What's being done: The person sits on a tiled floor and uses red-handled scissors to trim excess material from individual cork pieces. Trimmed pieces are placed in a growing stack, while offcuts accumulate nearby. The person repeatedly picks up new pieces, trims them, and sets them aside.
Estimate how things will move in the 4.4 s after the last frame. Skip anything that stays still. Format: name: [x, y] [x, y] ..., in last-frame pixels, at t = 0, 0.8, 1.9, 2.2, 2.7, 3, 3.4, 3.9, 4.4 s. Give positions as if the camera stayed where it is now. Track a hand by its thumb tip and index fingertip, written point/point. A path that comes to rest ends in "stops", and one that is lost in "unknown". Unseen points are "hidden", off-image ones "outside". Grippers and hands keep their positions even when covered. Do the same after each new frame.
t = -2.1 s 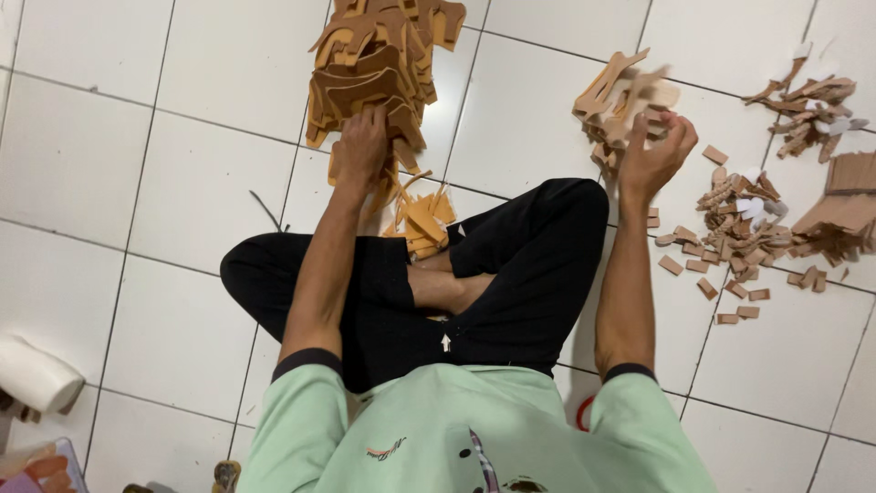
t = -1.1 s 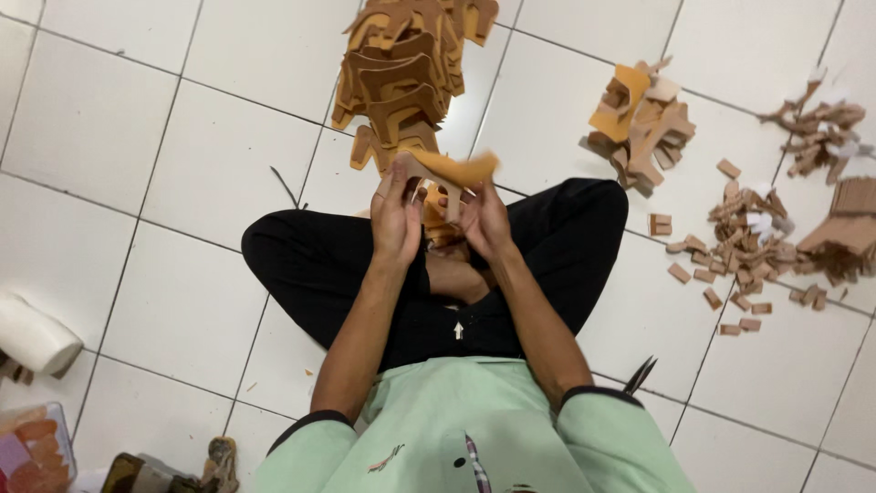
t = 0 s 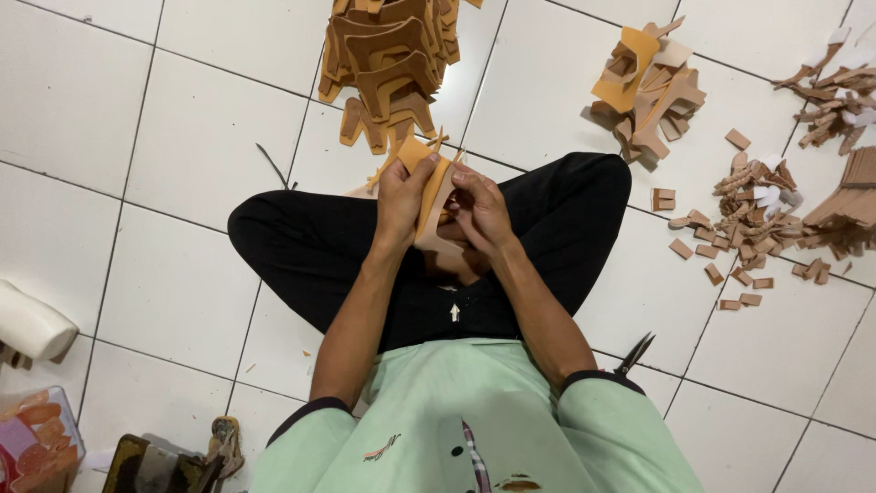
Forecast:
tan and orange U-shaped cork piece: [433, 189] [448, 150] [670, 77] [680, 75] stops
tan and orange U-shaped cork piece: [391, 75] [391, 75] [402, 59] [406, 76] [473, 200] [449, 150] [444, 157] [436, 179] [443, 173]
left hand: [432, 155]/[439, 163] [427, 140]/[427, 134] [404, 55]/[406, 37] [421, 80]/[425, 53] [440, 174]/[451, 170] [405, 148]/[421, 139] [429, 171]/[388, 139] [438, 149]/[449, 151] [447, 167]/[442, 148]
right hand: [458, 175]/[438, 163] [441, 176]/[443, 167] [646, 84]/[654, 83] [633, 100]/[642, 95] [462, 157]/[459, 160] [486, 144]/[455, 144] [471, 152]/[471, 139] [464, 172]/[449, 154] [452, 172]/[448, 162]

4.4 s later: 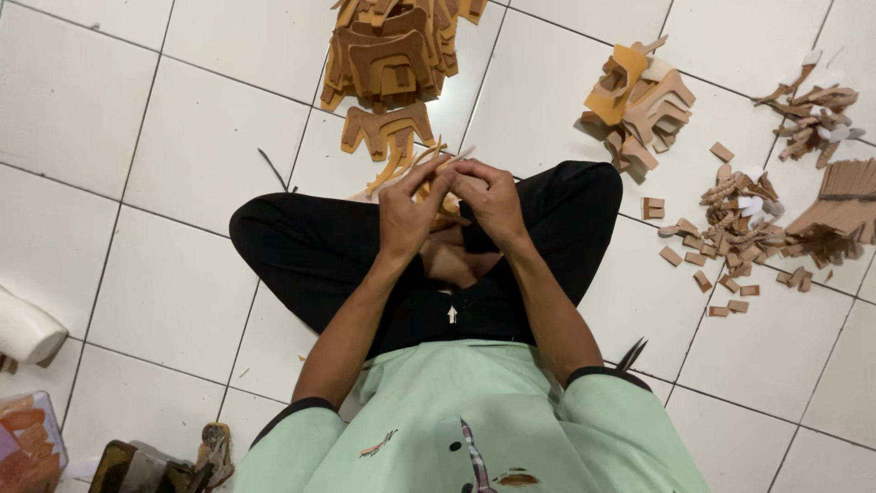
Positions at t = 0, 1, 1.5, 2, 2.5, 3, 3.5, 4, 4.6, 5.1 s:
tan and orange U-shaped cork piece: [441, 178] [580, 129] [664, 84] stops
tan and orange U-shaped cork piece: [385, 122] [385, 122] [386, 120] [401, 108] [449, 186] [447, 184] [436, 162] [429, 188] [430, 197] [443, 180]
left hand: [445, 173]/[440, 156] [484, 197]/[477, 174] [406, 115]/[402, 98] [413, 111]/[415, 75] [435, 158]/[436, 150] [411, 165]/[422, 159] [427, 175]/[393, 143] [428, 146]/[430, 157] [436, 163]/[436, 170] [437, 173]/[433, 163]
right hand: [449, 179]/[445, 169] [561, 145]/[562, 147] [656, 93]/[661, 92] [492, 152]/[501, 140] [445, 156]/[446, 156] [449, 148]/[432, 154] [458, 155]/[455, 140] [452, 171]/[439, 160] [447, 182]/[435, 181] [445, 177]/[441, 170]

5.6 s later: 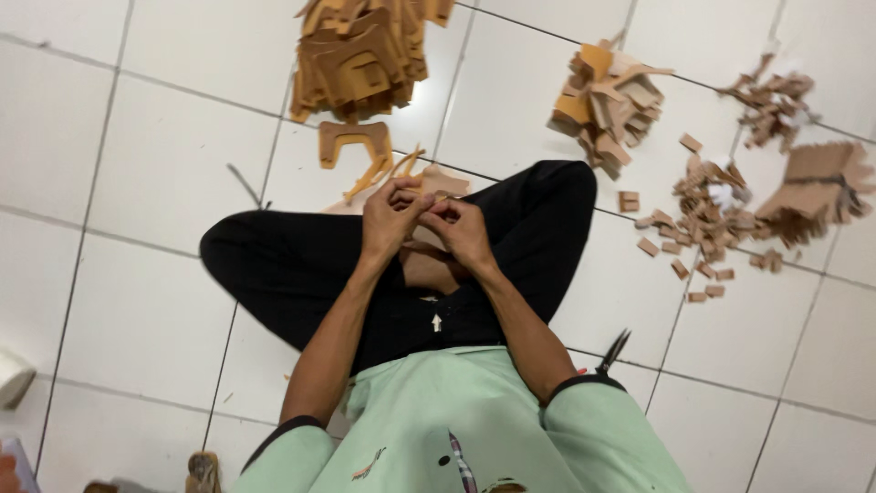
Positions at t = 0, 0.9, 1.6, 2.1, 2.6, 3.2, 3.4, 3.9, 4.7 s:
tan and orange U-shaped cork piece: [435, 192] [644, 116] [644, 116] [644, 116] [644, 116] [644, 116] [644, 116] hidden hidden
tan and orange U-shaped cork piece: [353, 133] [389, 123] [434, 199] [410, 174] [408, 206] [425, 186] [503, 140] [670, 99] [667, 177]
tan and orange U-shaped cork piece: hidden hidden hidden hidden hidden hidden hidden [350, 55] [424, 204]
left hand: [432, 197]/[419, 178] [389, 110]/[389, 95] [395, 181]/[407, 188] [397, 184]/[361, 156] [411, 170]/[409, 180] [402, 180]/[399, 168] [415, 174]/[418, 162] [370, 57]/[366, 30] [408, 175]/[408, 160]
right hand: [420, 216]/[424, 216] [481, 159]/[501, 135] [423, 155]/[410, 168] [433, 164]/[435, 148] [423, 193]/[411, 190] [420, 213]/[423, 204] [499, 179]/[498, 176] [637, 114]/[644, 121] [424, 166]/[424, 157]

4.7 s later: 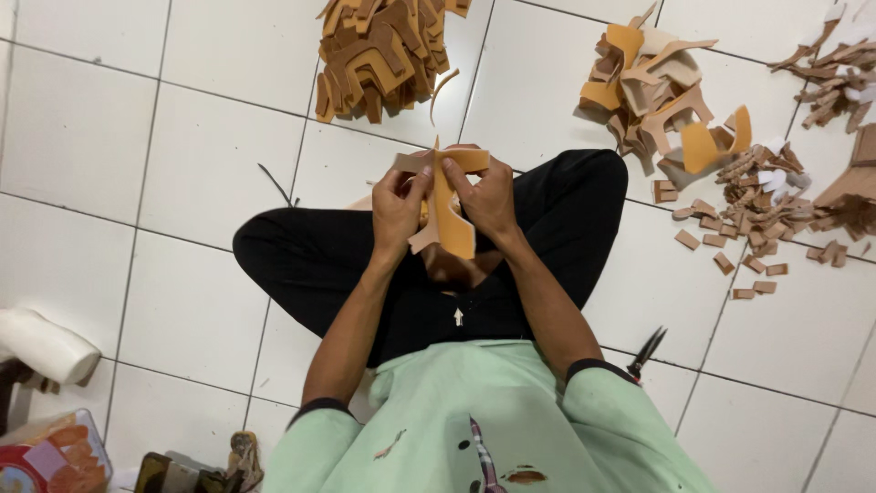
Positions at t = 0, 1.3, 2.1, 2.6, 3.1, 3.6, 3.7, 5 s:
tan and orange U-shaped cork piece: [446, 199] [425, 174] [433, 209] [432, 167] [457, 179] [668, 95] [680, 97] [680, 97]
left hand: [429, 170]/[430, 154] [436, 165]/[425, 154] [440, 172]/[433, 158] [415, 157]/[416, 145] [443, 183]/[441, 176] [524, 490]/[599, 460] outside [352, 63]/[363, 58]
right hand: [445, 160]/[445, 151] [450, 185]/[448, 168] [453, 193]/[435, 184] [435, 194]/[439, 184] [449, 194]/[453, 193] [668, 93]/[675, 94] [682, 99]/[690, 95] [452, 146]/[463, 118]

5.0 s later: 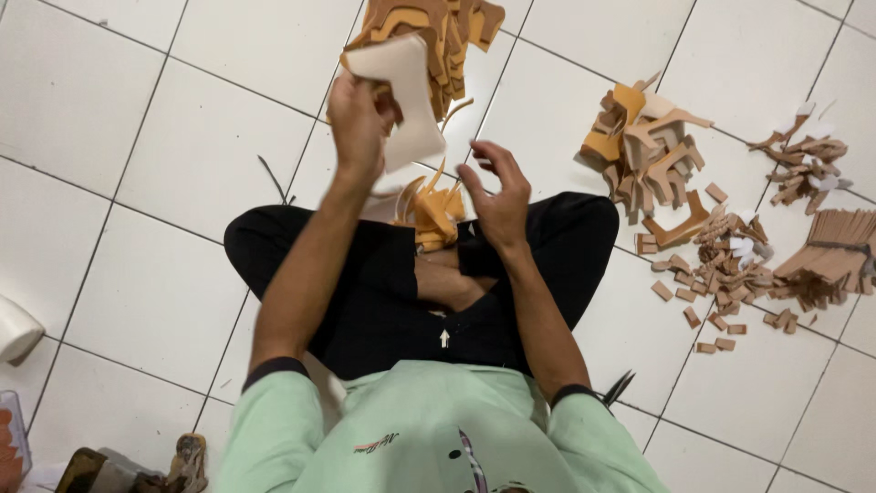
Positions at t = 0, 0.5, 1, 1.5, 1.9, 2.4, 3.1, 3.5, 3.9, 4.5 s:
tan and orange U-shaped cork piece: [405, 96] [456, 219] [432, 175] [432, 207] [426, 236] [447, 193] [483, 187] [696, 144] [687, 161] [687, 161]
tan and orange U-shaped cork piece: hidden hidden hidden hidden hidden hidden hidden hidden [393, 42] [452, 226]
left hand: [373, 74]/[384, 72] [434, 187]/[436, 178] [394, 176]/[411, 168] [441, 183]/[435, 185] [435, 195]/[430, 190] [432, 179]/[431, 167] [465, 225]/[459, 207] [410, 132]/[407, 123] [393, 48]/[408, 13] [418, 204]/[431, 204]
right hand: [458, 169]/[472, 145] [452, 178]/[449, 180] [478, 182]/[449, 177] [443, 210]/[444, 199] [442, 220]/[432, 208] [442, 195]/[447, 183] [479, 198]/[480, 193] [674, 147]/[673, 154] [661, 177]/[663, 178] [440, 193]/[438, 191]

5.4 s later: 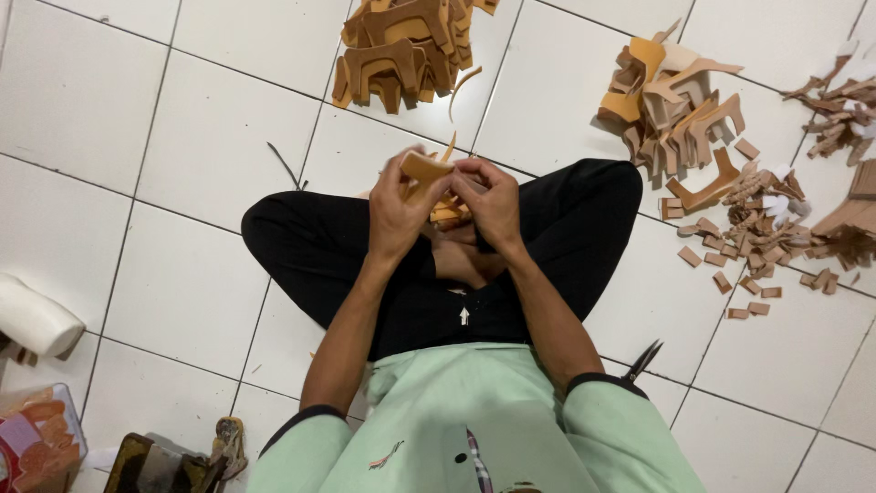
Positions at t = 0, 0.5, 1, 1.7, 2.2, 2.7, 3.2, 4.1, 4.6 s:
tan and orange U-shaped cork piece: [430, 170] [434, 193] [447, 172] [610, 105] [719, 100] stops
tan and orange U-shaped cork piece: [379, 58] [379, 58] [379, 58] [379, 58] [382, 45] [450, 194] [463, 201] [434, 183] [445, 188]
left hand: [445, 183]/[422, 152] [436, 166]/[435, 164] [421, 167]/[424, 156] [495, 127]/[501, 120] [392, 41]/[406, 15] [445, 152]/[449, 136] [430, 175]/[450, 181] [443, 160]/[444, 170] [433, 164]/[416, 147]
right hand: [454, 177]/[452, 166] [453, 186]/[441, 187] [438, 196]/[445, 185] [583, 162]/[586, 164] [677, 125]/[697, 134] [450, 158]/[457, 146] [450, 163]/[444, 171] [458, 189]/[453, 181] [459, 189]/[452, 180]

